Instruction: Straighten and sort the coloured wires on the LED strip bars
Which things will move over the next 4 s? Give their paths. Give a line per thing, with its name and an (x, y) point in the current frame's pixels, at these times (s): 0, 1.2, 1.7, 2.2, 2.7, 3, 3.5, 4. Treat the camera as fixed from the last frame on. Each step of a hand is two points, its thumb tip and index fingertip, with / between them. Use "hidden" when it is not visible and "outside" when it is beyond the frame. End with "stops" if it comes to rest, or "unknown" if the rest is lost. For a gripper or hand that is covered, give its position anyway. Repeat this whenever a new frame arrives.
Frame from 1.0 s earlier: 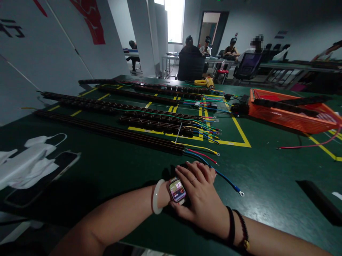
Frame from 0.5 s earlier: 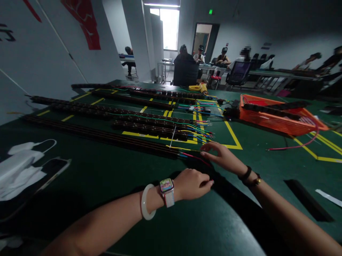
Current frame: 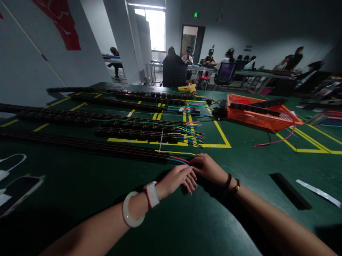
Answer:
blue wire with ring terminal: (183, 163) (195, 169) (201, 178) (195, 170) (201, 169) (200, 172) (198, 174) (198, 174)
left hand: (194, 167)/(195, 177) (187, 160)/(191, 166) (186, 160)/(193, 167) (187, 160)/(193, 167) (191, 162)/(197, 176) (195, 167)/(198, 182) stops
right hand: (189, 167)/(190, 167) (196, 171)/(202, 174) (199, 160)/(203, 164) (199, 174)/(205, 175) (208, 170)/(209, 174) (208, 177)/(208, 182) (203, 149)/(200, 153) (191, 163)/(192, 166)

